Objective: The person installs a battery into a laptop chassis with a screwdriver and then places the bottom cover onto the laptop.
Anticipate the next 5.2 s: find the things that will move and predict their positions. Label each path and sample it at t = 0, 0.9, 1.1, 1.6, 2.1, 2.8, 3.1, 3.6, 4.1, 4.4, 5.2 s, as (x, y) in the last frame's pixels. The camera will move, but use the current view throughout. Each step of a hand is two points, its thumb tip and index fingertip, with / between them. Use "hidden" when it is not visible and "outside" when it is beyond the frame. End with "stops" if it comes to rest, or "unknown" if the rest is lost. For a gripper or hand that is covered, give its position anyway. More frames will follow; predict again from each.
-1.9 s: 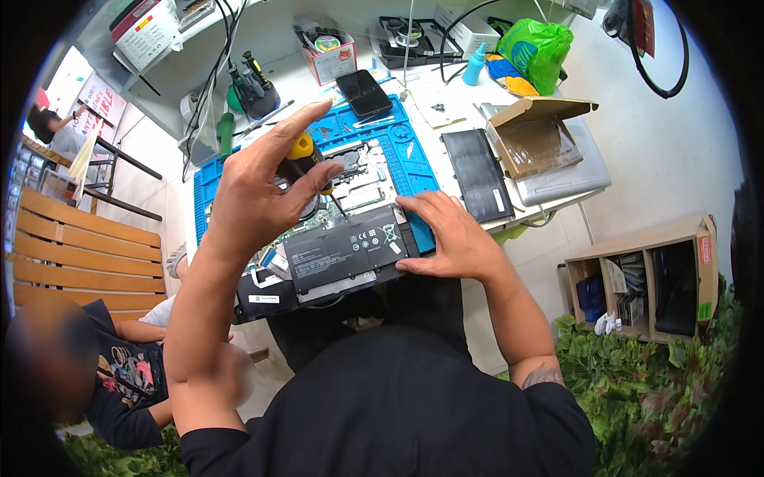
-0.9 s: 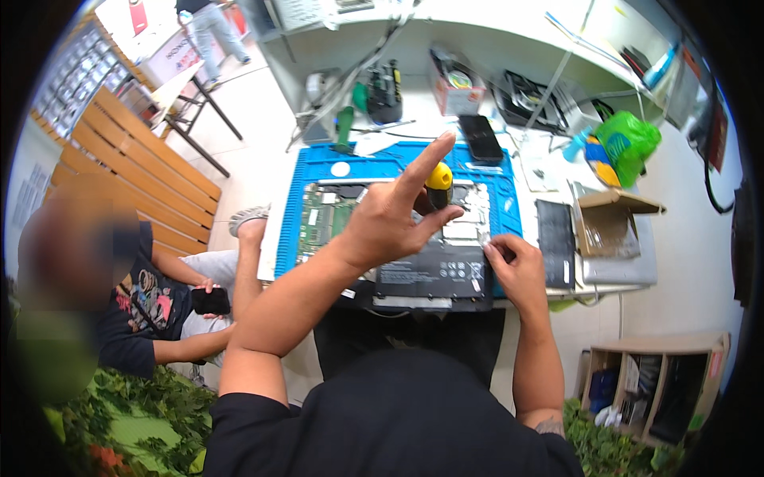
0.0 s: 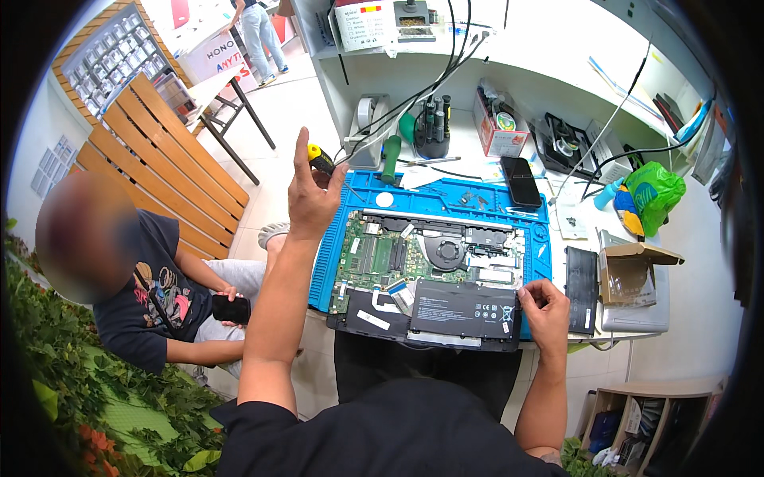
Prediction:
yellow and black screwdriver: (327, 167) (314, 154) (317, 152) (418, 187) (493, 220) (495, 223) (500, 228) (508, 238) (534, 262) (550, 260) (541, 264)
left hand: (345, 168)/(302, 131) (333, 154)/(274, 117) (340, 150)/(274, 112) (440, 187)/(382, 125) (510, 227)/(479, 163) (510, 230)/(482, 166) (515, 238)/(490, 171) (520, 249)/(504, 181) (546, 276)/(560, 225) (562, 273)/(573, 257) (555, 258)/(567, 244)
right hand: (522, 291)/(525, 293) (520, 288)/(523, 290) (519, 288)/(521, 288) (515, 288)/(517, 286) (517, 290)/(516, 289) (518, 291)/(517, 290) (518, 291)/(517, 289) (514, 293)/(517, 290) (515, 295)/(516, 289) (514, 294)/(515, 289) (522, 290)/(519, 278)

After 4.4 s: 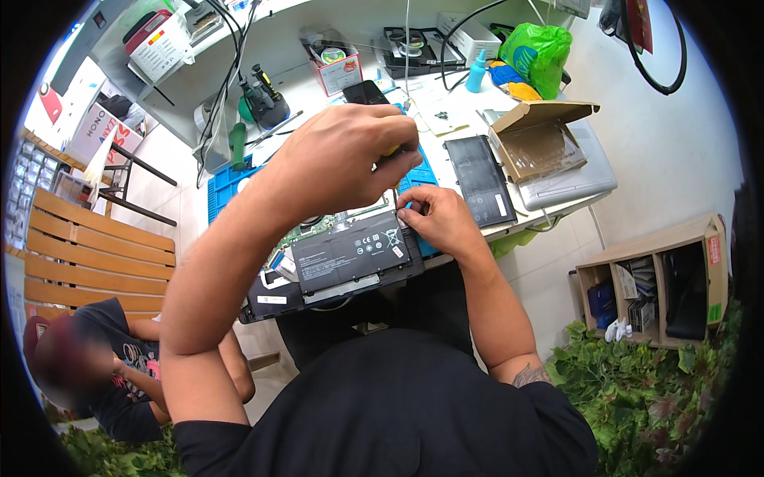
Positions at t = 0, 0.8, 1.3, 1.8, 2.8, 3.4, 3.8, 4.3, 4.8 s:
yellow and black screwdriver: (389, 163) (388, 172) (387, 176) (387, 177) (395, 166) (167, 191) (177, 188) (174, 189) (153, 207)
left hand: (412, 171)/(417, 147) (398, 158)/(413, 137) (391, 159)/(396, 135) (385, 162)/(375, 149) (414, 181)/(414, 112) (177, 184)/(135, 179) (187, 182)/(147, 177) (181, 182)/(140, 180) (152, 198)/(114, 207)

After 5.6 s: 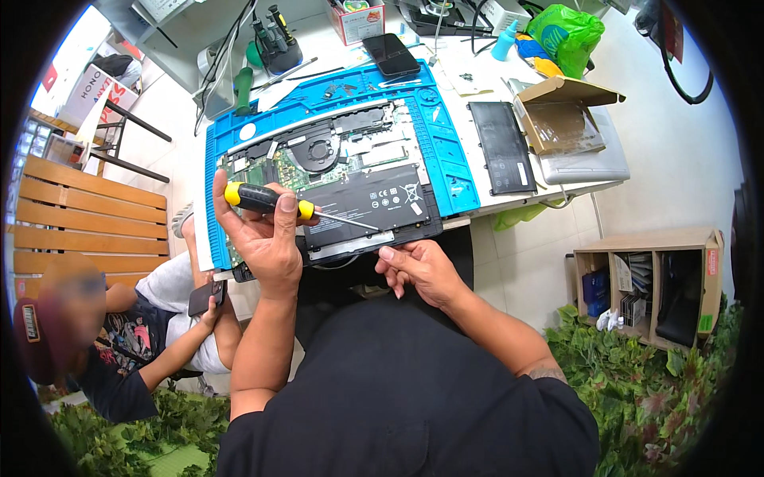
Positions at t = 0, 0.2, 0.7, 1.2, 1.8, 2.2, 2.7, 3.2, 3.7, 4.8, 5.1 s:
yellow and black screwdriver: (282, 204) (283, 209) (303, 206) (308, 214) (401, 211) hidden hidden hidden hidden (443, 177) (439, 191)
left hand: (284, 197)/(223, 171) (289, 202)/(229, 176) (309, 203)/(244, 173) (320, 215)/(244, 183) (403, 237)/(434, 200) (414, 228)/(425, 204) (415, 229)/(393, 222) (386, 240)/(376, 219) (393, 202)/(416, 185) (458, 230)/(479, 177) (440, 213)/(465, 163)
right hand: (384, 251)/(377, 257) (386, 246)/(379, 251) (394, 244)/(388, 250) (399, 234)/(392, 244) (403, 230)/(397, 246) (402, 229)/(396, 248) (410, 240)/(405, 242) (422, 248)/(418, 240) (406, 234)/(398, 249) (416, 236)/(411, 235) (419, 232)/(413, 234)

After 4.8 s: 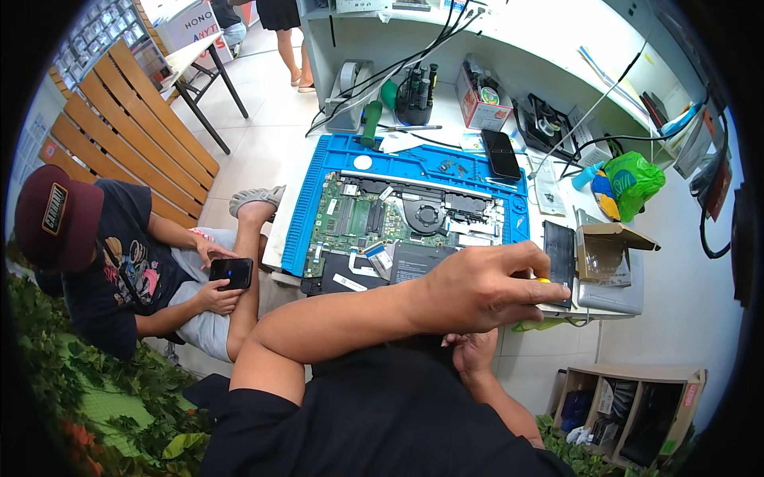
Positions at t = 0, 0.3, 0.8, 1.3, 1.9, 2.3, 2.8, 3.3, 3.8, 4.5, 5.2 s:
yellow and black screwdriver: (540, 284) (535, 292) (527, 274) (519, 291) (503, 303) (506, 285) hidden hidden hidden hidden hidden
left hand: (532, 322)/(565, 293) (525, 307)/(562, 282) (520, 308)/(558, 282) (511, 309)/(548, 279) (508, 315)/(554, 286) (503, 297)/(542, 277) (480, 295)/(484, 278) (492, 305)/(488, 284) (484, 331)/(489, 329) (474, 312)/(469, 302) (475, 304)/(465, 286)
right hand: (466, 313)/(461, 312) (469, 312)/(464, 311) (473, 311)/(462, 312) (469, 309)/(457, 319) (463, 310)/(454, 317) (464, 311)/(451, 321) (462, 309)/(451, 320) (460, 304)/(450, 313) stops

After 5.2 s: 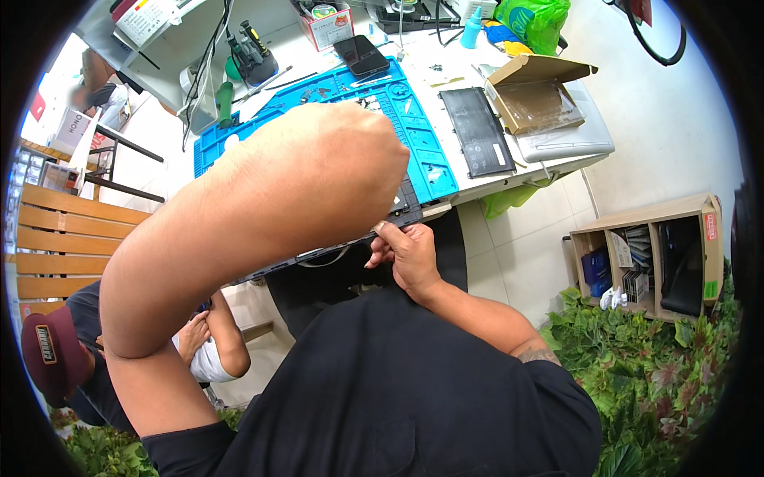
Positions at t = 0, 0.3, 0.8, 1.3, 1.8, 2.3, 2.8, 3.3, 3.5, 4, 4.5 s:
yellow and black screwdriver: hidden hidden hidden hidden hidden hidden (369, 172) (361, 197) (225, 145) (147, 152) (157, 138)
left hand: (360, 217)/(339, 203) (383, 217)/(363, 200) (365, 207)/(342, 190) (357, 196)/(349, 188) (379, 198)/(377, 173) (372, 196)/(390, 158) (384, 191)/(396, 137) (376, 218)/(361, 137) (244, 149)/(163, 119) (158, 147)/(111, 146) (174, 131)/(120, 130)
right hand: (378, 223)/(375, 240) (379, 221)/(376, 242) (381, 221)/(377, 238) (381, 220)/(377, 240) (389, 218)/(381, 239) (392, 221)/(382, 244) (399, 215)/(388, 233) (422, 209)/(405, 223) (424, 213)/(408, 225) (427, 218)/(418, 229) (427, 225)/(415, 231)

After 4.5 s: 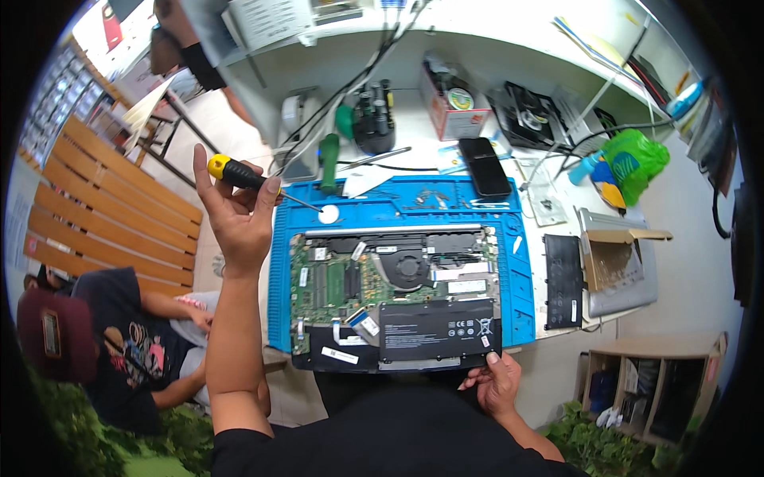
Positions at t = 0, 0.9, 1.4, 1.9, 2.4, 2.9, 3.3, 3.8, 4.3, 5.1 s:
yellow and black screwdriver: (253, 181) (395, 145) (385, 144) (468, 300) (467, 314) (469, 317) (474, 334) (483, 338) (479, 332) (517, 378)
left hand: (277, 182)/(207, 147) (412, 163)/(386, 97) (404, 154)/(344, 77) (485, 310)/(435, 223) (479, 322)/(446, 254) (483, 328)/(449, 256) (482, 339)/(452, 277) (490, 345)/(474, 288) (488, 341)/(464, 278) (507, 376)/(549, 373)

